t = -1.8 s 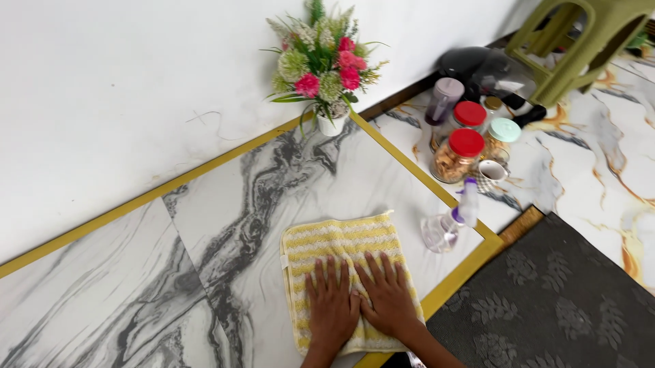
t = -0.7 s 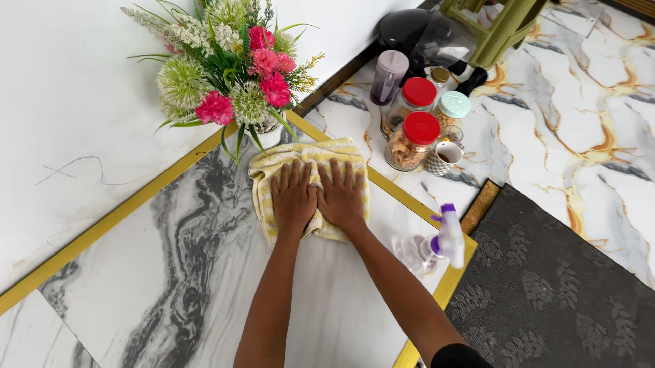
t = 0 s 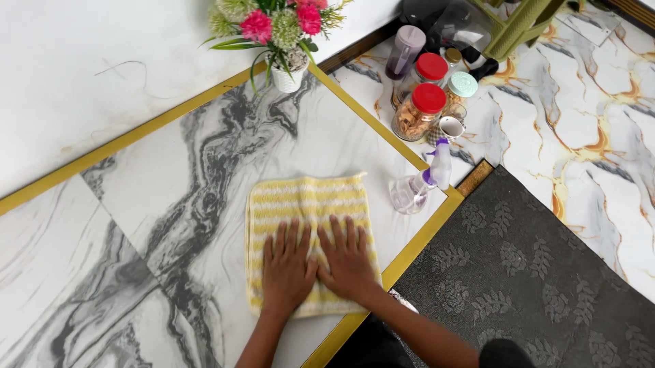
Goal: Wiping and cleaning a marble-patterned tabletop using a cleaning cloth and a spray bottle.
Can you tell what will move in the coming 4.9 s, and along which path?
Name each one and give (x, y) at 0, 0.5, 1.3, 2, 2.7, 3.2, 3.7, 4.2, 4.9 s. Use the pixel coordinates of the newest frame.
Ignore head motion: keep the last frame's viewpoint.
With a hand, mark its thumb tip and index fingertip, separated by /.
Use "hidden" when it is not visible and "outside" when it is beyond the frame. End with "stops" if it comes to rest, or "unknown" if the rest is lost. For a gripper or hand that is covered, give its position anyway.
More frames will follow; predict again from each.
yellow and white striped cleaning cloth: (311, 245) (271, 224) (196, 117) (216, 258) (180, 264) (94, 180) (109, 208) outside (47, 346)
left hand: (313, 258)/(307, 226) (270, 227)/(255, 202) (189, 116)/(182, 101) (220, 272)/(197, 247) (173, 272)/(149, 251) (75, 179)/(53, 160) (102, 216)/(78, 197) outside (36, 356)/outside
right hand: (318, 263)/(321, 227) (273, 232)/(274, 202) (193, 119)/(194, 95) (228, 273)/(217, 236) (186, 272)/(171, 238) (90, 182)/(80, 152) (114, 218)/(96, 186) outside/(167, 352) (56, 350)/(13, 329)

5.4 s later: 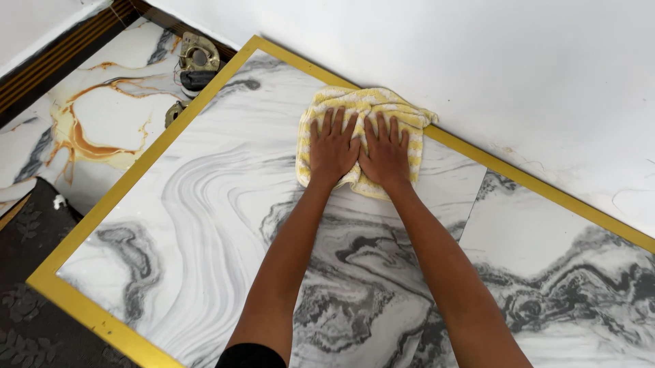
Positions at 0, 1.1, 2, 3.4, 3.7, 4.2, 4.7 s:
yellow and white striped cleaning cloth: (360, 141) (253, 317) (200, 195) (131, 255) (136, 269) outside (277, 362)
left hand: (356, 138)/(353, 113) (243, 324)/(230, 289) (193, 208)/(175, 181) (108, 261)/(77, 240) (122, 278)/(86, 257) outside (276, 359)/(259, 319)
right hand: (359, 145)/(368, 118) (253, 325)/(252, 284) (205, 213)/(200, 175) (121, 272)/(105, 239) (138, 291)/(119, 257) outside outside/(279, 334)

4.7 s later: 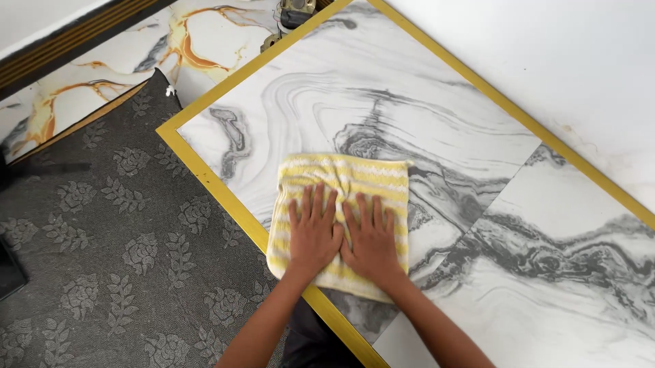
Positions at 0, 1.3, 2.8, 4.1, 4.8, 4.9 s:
yellow and white striped cleaning cloth: (340, 225) (385, 149) (507, 130) (520, 248) (587, 186) (584, 192)
left hand: (338, 224)/(333, 190) (383, 154)/(382, 124) (514, 122)/(521, 100) (525, 246)/(546, 222) (594, 183)/(609, 163) (586, 191)/(605, 169)
right hand: (342, 238)/(347, 204) (386, 164)/(394, 137) (514, 130)/(532, 112) (521, 254)/(546, 238) (592, 187)/(616, 175) (585, 196)/(612, 183)

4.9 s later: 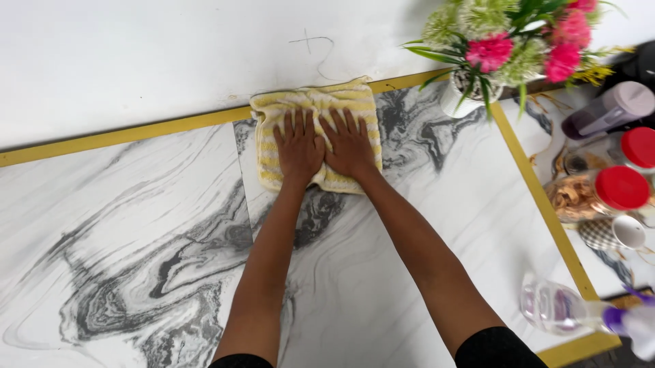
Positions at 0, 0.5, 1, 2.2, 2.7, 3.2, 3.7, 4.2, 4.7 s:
yellow and white striped cleaning cloth: (318, 137) (392, 300) (392, 237) (395, 188) (440, 318) (453, 207) (460, 166) (449, 232) (426, 345)
left hand: (318, 135)/(308, 109) (392, 307)/(381, 269) (394, 237)/(388, 204) (396, 195)/(389, 163) (441, 322)/(439, 283) (458, 203)/(456, 176) (462, 164)/(461, 140) (445, 245)/(446, 211) (419, 361)/(427, 317)
right hand: (322, 140)/(322, 114) (398, 318)/(399, 278) (397, 245)/(401, 212) (398, 204)/(404, 172) (440, 331)/(455, 295) (456, 210)/(466, 186) (462, 172)/(472, 147) (444, 253)/(463, 220) (415, 365)/(435, 320)

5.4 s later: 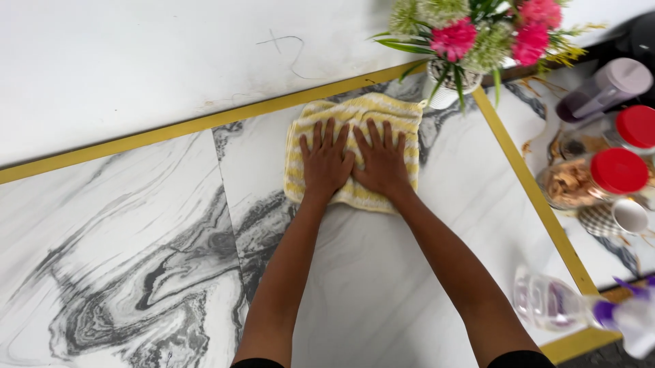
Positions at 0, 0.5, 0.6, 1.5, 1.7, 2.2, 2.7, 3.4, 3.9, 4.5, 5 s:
yellow and white striped cleaning cloth: (353, 152) (339, 139) (337, 167) (278, 322) (241, 260) (205, 190) (218, 268) outside (51, 325) (42, 340) outside
left hand: (349, 153)/(345, 124) (333, 151)/(328, 123) (331, 182)/(326, 152) (275, 327)/(253, 294) (237, 262)/(213, 233) (195, 187)/(173, 162) (219, 287)/(194, 257) outside (36, 334)/outside (33, 357)/outside outside
right hand: (350, 162)/(356, 128) (335, 159)/(342, 119) (334, 189)/(340, 148) (281, 328)/(272, 286) (242, 270)/(233, 229) (202, 198)/(192, 159) (228, 293)/(212, 248) outside (57, 343)/(13, 309) (60, 360)/(22, 322) outside

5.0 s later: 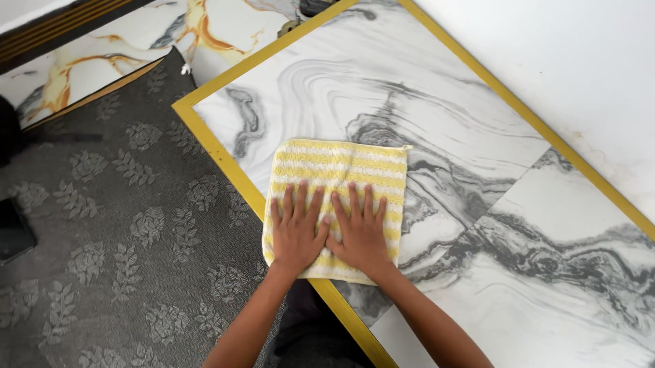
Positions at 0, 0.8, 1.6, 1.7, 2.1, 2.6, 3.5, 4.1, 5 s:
yellow and white striped cleaning cloth: (335, 210) (262, 96) (331, 166) (360, 192) (449, 296) (461, 326) (465, 314) (463, 313) (458, 341)
left hand: (326, 220)/(319, 188) (257, 96)/(243, 73) (332, 172)/(317, 142) (358, 195)/(346, 162) (432, 290)/(441, 253) (441, 317)/(453, 278) (478, 287)/(494, 262) (480, 286)/(493, 258) outside
right hand: (326, 233)/(335, 194) (259, 111)/(262, 79) (331, 187)/(333, 154) (356, 209)/(362, 176) (422, 303)/(448, 276) (425, 330)/(467, 311) (476, 300)/(511, 287) (477, 298)/(512, 287) outside

